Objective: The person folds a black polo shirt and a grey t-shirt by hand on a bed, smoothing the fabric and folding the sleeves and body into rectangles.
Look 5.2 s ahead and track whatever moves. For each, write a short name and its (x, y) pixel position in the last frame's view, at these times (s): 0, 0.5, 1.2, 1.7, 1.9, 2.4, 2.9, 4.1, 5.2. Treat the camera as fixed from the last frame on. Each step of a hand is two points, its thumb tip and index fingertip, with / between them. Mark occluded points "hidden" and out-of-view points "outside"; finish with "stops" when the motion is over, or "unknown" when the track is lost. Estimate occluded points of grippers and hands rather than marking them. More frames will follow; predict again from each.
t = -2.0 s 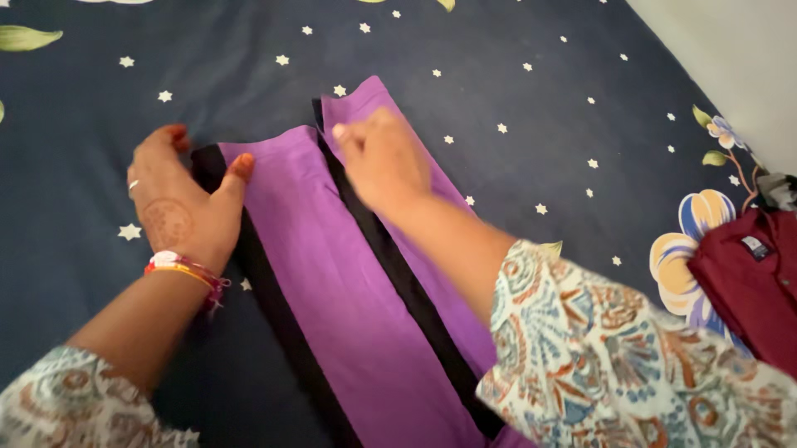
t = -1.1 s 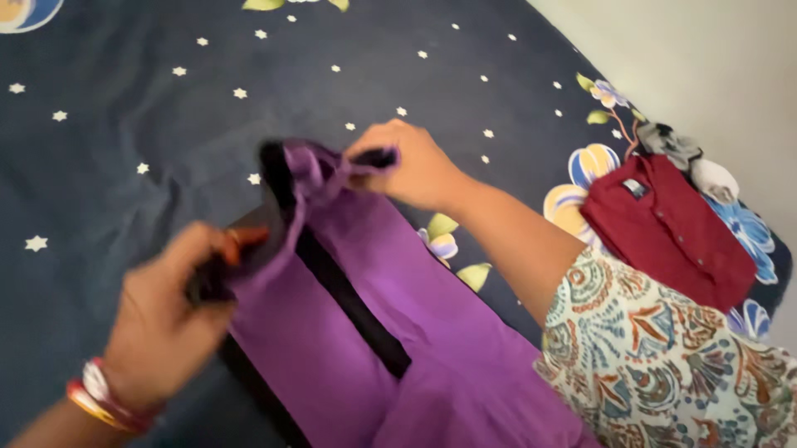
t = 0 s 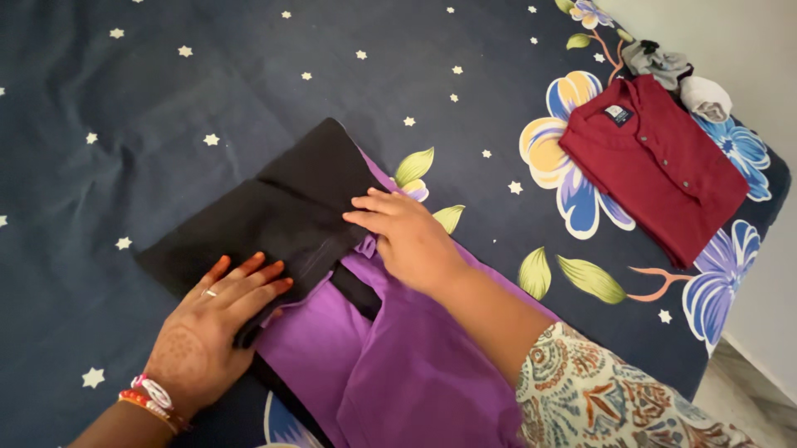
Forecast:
black and purple polo shirt: (355, 305) (344, 306) (340, 302) (332, 295) (332, 290) (353, 293) (377, 296) (354, 285) (304, 354)
left hand: (258, 333)/(287, 280) (292, 251)/(270, 182) (302, 293)/(277, 195) (269, 310)/(272, 212) (261, 300)/(281, 217) (216, 253)/(179, 222) (253, 285)/(228, 284) (203, 245)/(82, 198) (221, 440)/(243, 407)
right hand: (384, 231)/(349, 211) (288, 195)/(277, 141) (304, 236)/(274, 181) (337, 244)/(288, 195) (342, 235)/(289, 193) (331, 167)/(334, 142) (343, 171)/(351, 164) (309, 156)/(238, 123) (396, 266)/(371, 263)

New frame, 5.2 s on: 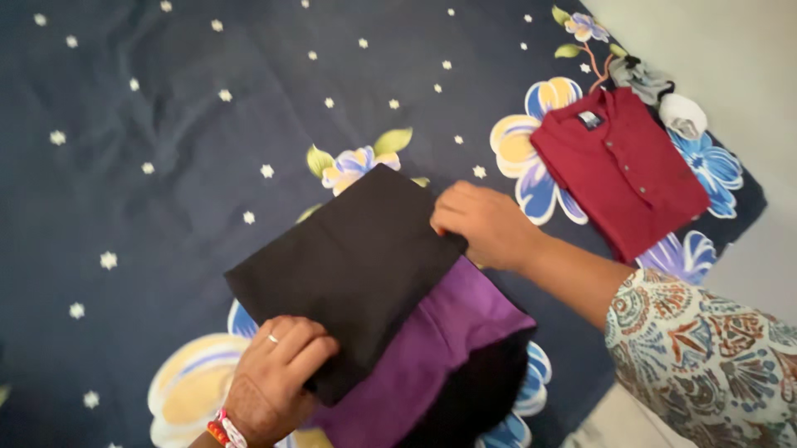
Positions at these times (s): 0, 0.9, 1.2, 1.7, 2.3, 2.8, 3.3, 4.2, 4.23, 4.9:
black and purple polo shirt: (380, 305) (445, 329) (448, 331) (460, 338) (567, 370) (484, 350) (486, 357) (444, 362) stops
left hand: (302, 372)/(327, 343) outside outside/(450, 444) outside/(455, 409) (440, 367)/(442, 322) (380, 315)/(380, 316) (415, 355)/(395, 339) (363, 389)/(348, 412) (361, 389)/(345, 415) (362, 391)/(336, 420)
right hand: (464, 237)/(445, 231) (582, 339)/(557, 332) (596, 347)/(559, 336) (597, 346)/(557, 324) (735, 259)/(706, 237) (560, 274)/(546, 266) (570, 301)/(552, 289) (554, 294)/(553, 330) stops

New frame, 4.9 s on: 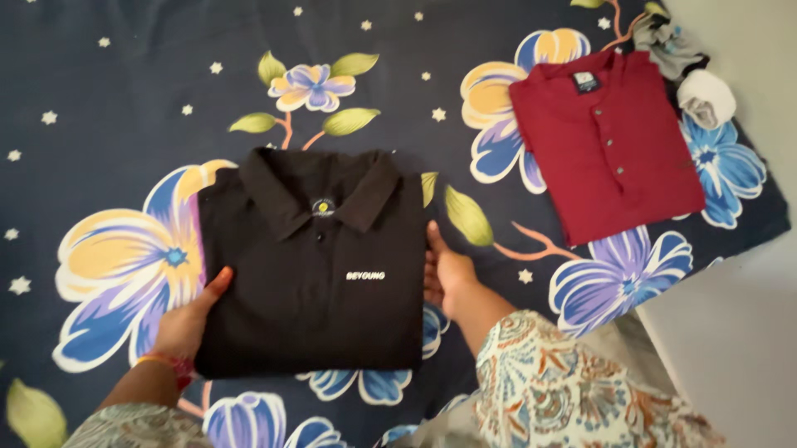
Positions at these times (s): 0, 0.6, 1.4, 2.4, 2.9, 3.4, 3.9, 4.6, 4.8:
black and purple polo shirt: (311, 268) (310, 254) (326, 237) (333, 241) (344, 233) (354, 237) (429, 196) (515, 161) (511, 158)
left hand: (223, 277)/(212, 307) (220, 275)/(213, 295) (313, 215)/(298, 185) (328, 251)/(306, 219) (280, 243)/(249, 230) (301, 232)/(302, 223) (394, 194)/(391, 184) (463, 156)/(457, 160) (458, 152)/(449, 159)
right hand: (431, 223)/(428, 258) (428, 221)/(419, 246) (339, 219)/(364, 186) (335, 252)/(346, 219) (401, 232)/(444, 212) (423, 221)/(420, 217) (491, 182)/(472, 172) (582, 133)/(585, 142) (591, 126)/(575, 129)

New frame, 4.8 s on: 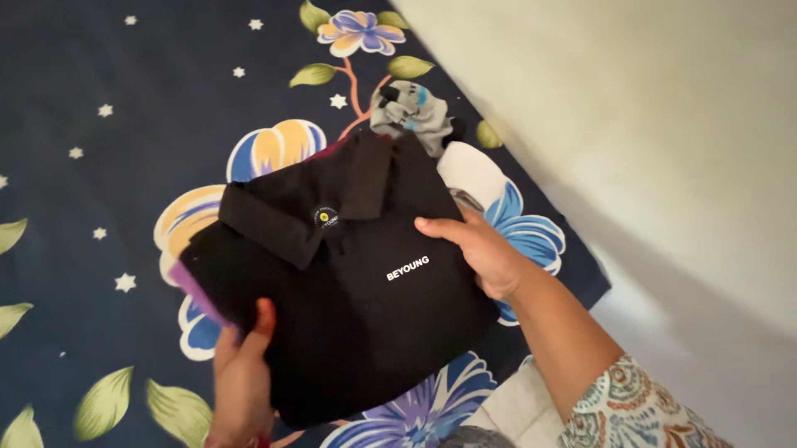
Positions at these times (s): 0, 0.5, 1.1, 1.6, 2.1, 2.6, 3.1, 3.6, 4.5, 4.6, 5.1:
black and purple polo shirt: (342, 280) (359, 266) (372, 260) (383, 255) (372, 247) (375, 244) (368, 235) (340, 247) (154, 375) stops
left hand: (265, 302)/(271, 291) (279, 300)/(272, 282) (334, 346)/(291, 300) (298, 295)/(282, 269) (359, 258)/(295, 224) (367, 267)/(313, 232) (366, 262)/(311, 224) (361, 256)/(301, 224) outside outside outside
right hand: (424, 223)/(418, 205) (435, 206)/(430, 211) (455, 218)/(466, 205) (460, 199)/(454, 182) (368, 238)/(393, 181) (376, 251)/(399, 199) (376, 247)/(399, 195) (370, 244)/(390, 192) outside outside outside

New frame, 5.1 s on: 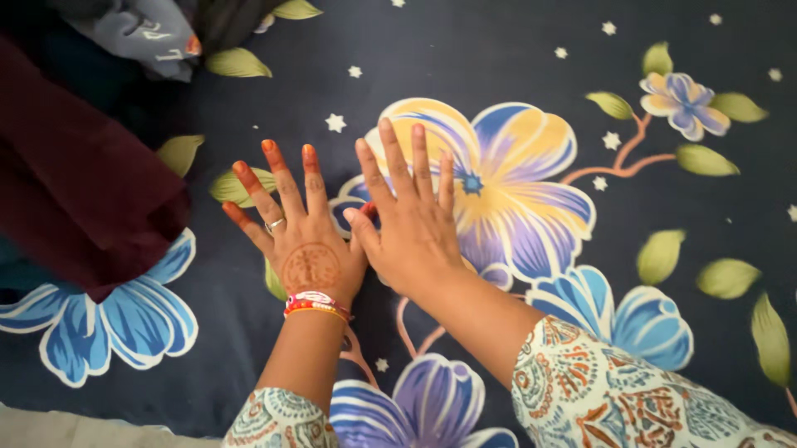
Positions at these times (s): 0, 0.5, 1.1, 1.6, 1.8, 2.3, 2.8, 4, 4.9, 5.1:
grey printed t-shirt: (143, 31) (143, 31) (143, 31) (143, 31) outside outside outside (362, 180) outside outside
left hand: (363, 208)/(309, 147) (333, 200)/(297, 144) (341, 192)/(303, 130) (280, 107)/(252, 70) outside outside outside unknown
right hand: (351, 213)/(368, 138) (328, 200)/(319, 140) (336, 198)/(328, 138) (255, 74)/(257, 9) outside outside outside outside unknown

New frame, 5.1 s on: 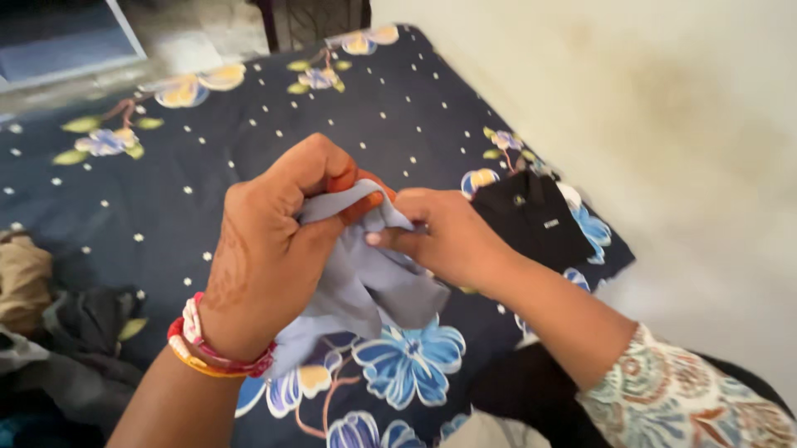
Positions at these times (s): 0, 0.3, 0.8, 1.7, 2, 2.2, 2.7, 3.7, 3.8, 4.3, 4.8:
grey printed t-shirt: (355, 280) (365, 242) (352, 238) (324, 233) (338, 233) (322, 221) (370, 283) (349, 255) (361, 248) (355, 241) (364, 254)
left hand: (364, 192)/(342, 186) (344, 160)/(309, 157) (312, 173)/(312, 160) (293, 207)/(249, 159) (230, 186)/(198, 158) (214, 177)/(203, 160) (386, 239)/(333, 190) (319, 176)/(309, 188) (337, 187)/(319, 176) (334, 195)/(325, 211) (320, 183)/(342, 206)
right hand: (368, 242)/(385, 236) (392, 200)/(398, 203) (372, 161)/(380, 178) (389, 189)/(393, 186) (395, 222)/(378, 189) (400, 198)/(405, 192) (362, 198)/(359, 173) (358, 212)/(359, 209) (368, 180)/(362, 186) (359, 209)/(350, 167) (346, 217)/(352, 203)

